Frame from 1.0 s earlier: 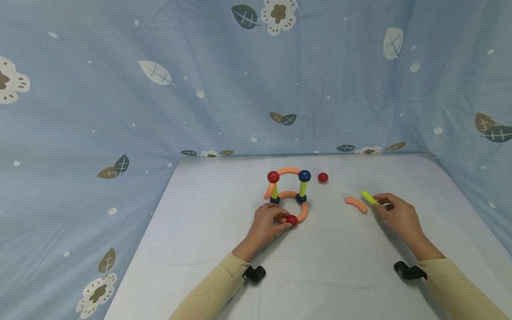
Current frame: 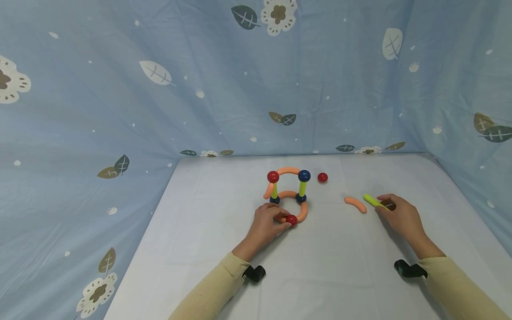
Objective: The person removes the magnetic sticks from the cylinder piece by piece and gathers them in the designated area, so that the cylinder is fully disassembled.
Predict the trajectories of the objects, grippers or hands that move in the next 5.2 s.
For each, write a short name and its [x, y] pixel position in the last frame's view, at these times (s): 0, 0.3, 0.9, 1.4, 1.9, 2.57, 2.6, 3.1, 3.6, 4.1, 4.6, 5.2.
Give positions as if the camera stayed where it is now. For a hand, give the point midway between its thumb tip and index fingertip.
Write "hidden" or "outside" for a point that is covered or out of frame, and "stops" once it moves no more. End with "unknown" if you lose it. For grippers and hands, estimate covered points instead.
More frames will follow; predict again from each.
orange curved magnetic stick: [269, 190] [269, 190] [269, 190] [269, 190] [269, 190] [269, 190] [269, 190] [269, 191] [270, 195] [273, 199] [276, 203] [285, 207]
orange curved magnetic stick: [288, 170] [288, 170] [288, 170] [288, 170] [288, 170] [288, 170] [288, 170] [289, 170] [286, 171] [283, 172] [279, 173] [271, 180]
red magnetic ball: [274, 177] [274, 177] [274, 177] [274, 177] [274, 177] [274, 177] [274, 177] [273, 177] [273, 180] [272, 185] [273, 188] [276, 195]
left hand: [289, 222] [289, 222] [281, 220] [272, 218] [266, 211] [270, 209] [270, 209] [270, 208] [271, 210] [272, 213] [271, 214] [272, 218]
right hand: [379, 205] [378, 205] [360, 208] [341, 214] [320, 217] [303, 217] [303, 217] [300, 216] [301, 216] [303, 214] [307, 212] [308, 208]

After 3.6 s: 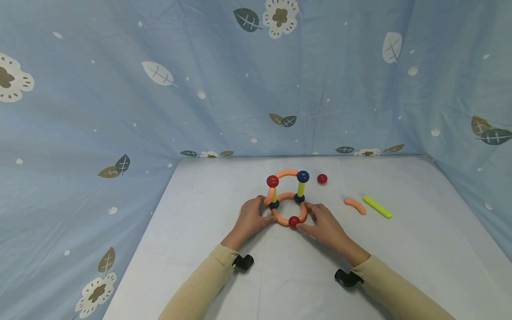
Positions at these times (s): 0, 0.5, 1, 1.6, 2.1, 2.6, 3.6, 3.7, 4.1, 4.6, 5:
orange curved magnetic stick: [270, 196] [273, 200] [277, 204] [285, 208] [290, 209] [295, 209] stops
orange curved magnetic stick: [286, 172] [283, 173] [279, 174] [271, 181] [270, 185] stops
red magnetic ball: [273, 181] [272, 186] [273, 189] [276, 196] [280, 199] [283, 200] stops
left hand: [271, 211] [271, 214] [271, 215] [272, 218] [277, 221] [279, 223] [276, 221] [276, 220] [267, 213] [264, 204] [271, 199]
right hand: [301, 217] [303, 215] [307, 213] [308, 209] [306, 204] [306, 202] [308, 206] [308, 207] [307, 209] [300, 208] [295, 208]

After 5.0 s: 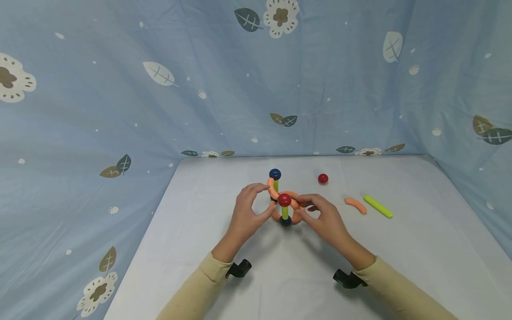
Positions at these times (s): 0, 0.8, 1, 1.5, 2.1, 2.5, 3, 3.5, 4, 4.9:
orange curved magnetic stick: [296, 209] [296, 208] [296, 208] [303, 207] [327, 206] [344, 195] [352, 185] stops
left hand: [272, 198] [284, 202] stops
right hand: [296, 207] [290, 206] [290, 205] [296, 204] [322, 206] [341, 195] [348, 185] stops

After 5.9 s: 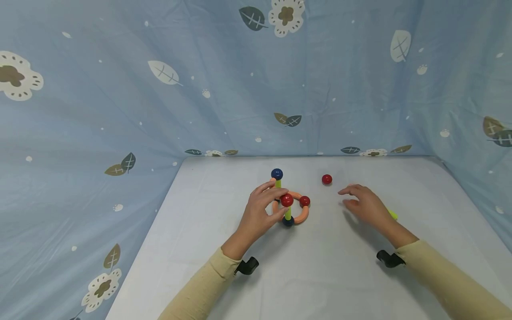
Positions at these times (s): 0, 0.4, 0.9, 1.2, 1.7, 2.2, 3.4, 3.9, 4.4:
left hand: [287, 201] [282, 199] [273, 194] [275, 195] stops
right hand: [343, 200] [334, 206] [318, 208] [304, 205] [285, 203] stops

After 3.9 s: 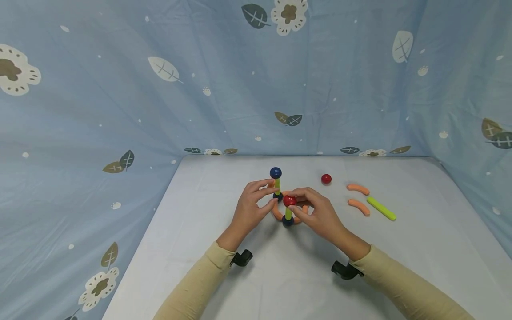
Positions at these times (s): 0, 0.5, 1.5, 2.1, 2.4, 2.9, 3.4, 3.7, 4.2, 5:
red magnetic ball: [290, 201] [290, 201] [290, 201] [290, 201] [290, 201] [291, 201] [292, 199] [296, 196] [311, 192] [317, 179]
left hand: [275, 196] [275, 198] [283, 213] [288, 216] stops
right hand: [287, 203] [288, 203] [287, 202] [288, 202] [288, 202] [288, 203] [290, 201] [295, 199] [310, 193] [316, 180]

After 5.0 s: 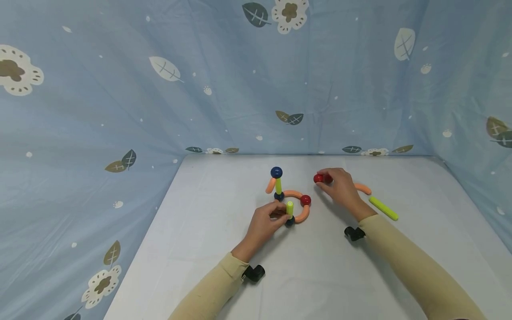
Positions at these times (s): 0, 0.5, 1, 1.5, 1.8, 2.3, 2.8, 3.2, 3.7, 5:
right hand: [317, 180] [316, 178] [316, 179] [317, 178] [318, 179] [318, 188] [307, 209] [297, 220] [292, 221] [290, 221]

